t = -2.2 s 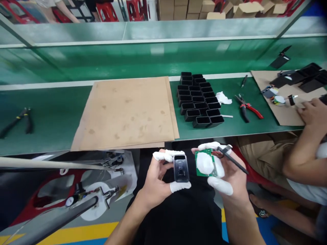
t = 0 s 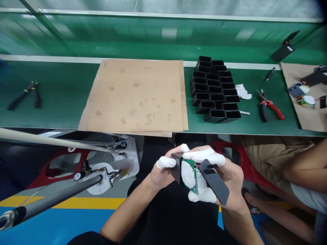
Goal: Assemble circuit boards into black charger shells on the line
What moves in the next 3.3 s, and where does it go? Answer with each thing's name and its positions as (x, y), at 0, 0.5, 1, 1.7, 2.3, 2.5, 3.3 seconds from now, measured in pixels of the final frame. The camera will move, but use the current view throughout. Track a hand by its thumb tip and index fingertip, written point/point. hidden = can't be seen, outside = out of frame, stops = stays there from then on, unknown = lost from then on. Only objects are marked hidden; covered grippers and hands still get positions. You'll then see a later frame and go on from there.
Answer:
black charger shell: (177, 169) (177, 169) (179, 166) (188, 158) (185, 151) (189, 152) (179, 143)
green circuit board with black plug cover: (190, 175) (187, 173) (183, 166) (188, 151) (187, 147) (191, 148) (180, 141)
left hand: (176, 163)/(186, 158) (176, 162)/(185, 159) (174, 154)/(190, 155) (189, 174)/(186, 150) (184, 159)/(176, 147) (191, 166)/(180, 154) (178, 153)/(174, 137)
right hand: (189, 202)/(196, 160) (183, 196)/(191, 162) (178, 190)/(190, 145) (181, 162)/(194, 147) (195, 149)/(193, 140) (198, 144)/(194, 138) (173, 154)/(187, 134)

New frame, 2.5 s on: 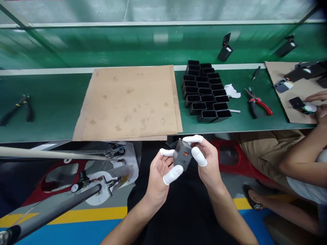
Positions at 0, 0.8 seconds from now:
black charger shell: (182, 155) (172, 147)
green circuit board with black plug cover: (184, 151) (173, 145)
left hand: (184, 168)/(174, 157) (173, 156)/(166, 142)
right hand: (190, 146)/(186, 141) (167, 158)/(180, 137)

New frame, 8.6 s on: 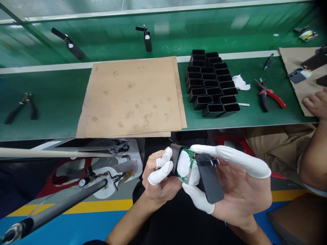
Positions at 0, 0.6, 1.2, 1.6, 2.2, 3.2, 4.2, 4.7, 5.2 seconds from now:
black charger shell: hidden (177, 160) (177, 160) (177, 160) (179, 159) (183, 150) (146, 115) (133, 109) (134, 119)
green circuit board with black plug cover: hidden hidden hidden (185, 164) (182, 161) (187, 149) (136, 110) (131, 107) (132, 116)

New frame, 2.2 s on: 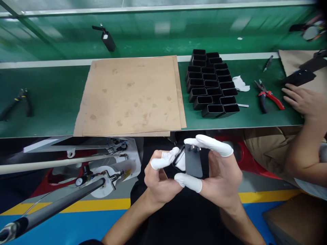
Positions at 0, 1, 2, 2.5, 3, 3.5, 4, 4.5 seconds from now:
black charger shell: (179, 159) (183, 150) (146, 114) (132, 108) (134, 118) (128, 118) (124, 117) (122, 114)
green circuit board with black plug cover: (182, 161) (187, 149) (135, 109) (131, 106) (132, 114) (126, 113) (124, 113) (121, 109)
left hand: (189, 171)/(171, 160) (186, 167)/(171, 152) (154, 123)/(137, 113) (91, 118)/(107, 109) (35, 221)/(62, 188) (113, 202)/(124, 192) (85, 198)/(96, 184) (118, 171)/(131, 169)
right hand: (180, 175)/(203, 139) (193, 150)/(196, 140) (171, 118)/(170, 115) (164, 119)/(164, 117) (142, 126)/(146, 112) (130, 118)/(138, 113) (132, 120)/(134, 111) (134, 118)/(132, 110)

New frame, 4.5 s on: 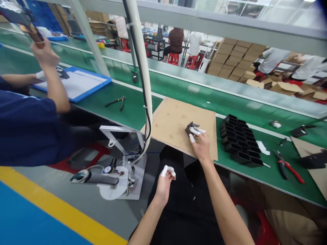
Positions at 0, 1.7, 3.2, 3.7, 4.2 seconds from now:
black charger shell: (191, 131) (208, 129) (203, 131) stops
green circuit board with black plug cover: (192, 128) (211, 127) (204, 129) stops
right hand: (192, 136)/(192, 131) (205, 140)/(203, 133) (202, 141)/(204, 133) (200, 141)/(200, 133) (200, 141)/(200, 133)

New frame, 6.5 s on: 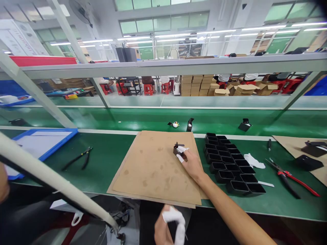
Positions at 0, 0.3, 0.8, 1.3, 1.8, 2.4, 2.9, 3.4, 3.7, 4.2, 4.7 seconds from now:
black charger shell: (177, 150) (178, 150) (179, 149) (189, 142) (191, 141) (181, 128) stops
green circuit board with black plug cover: (178, 148) (179, 146) (179, 146) (187, 139) (189, 142) (182, 126) stops
green circuit board with black plug cover: (175, 125) (175, 125) (169, 122) (162, 118) (156, 135) (157, 156) (162, 160) (244, 230) outside outside (272, 239)
right hand: (180, 155)/(178, 152) (180, 155)/(178, 151) (179, 154)/(177, 147) (193, 141)/(191, 140) (195, 141)/(191, 142) (180, 130)/(183, 129) (182, 132)/(183, 130) outside/(255, 219) outside outside/(262, 229) outside/(266, 230)

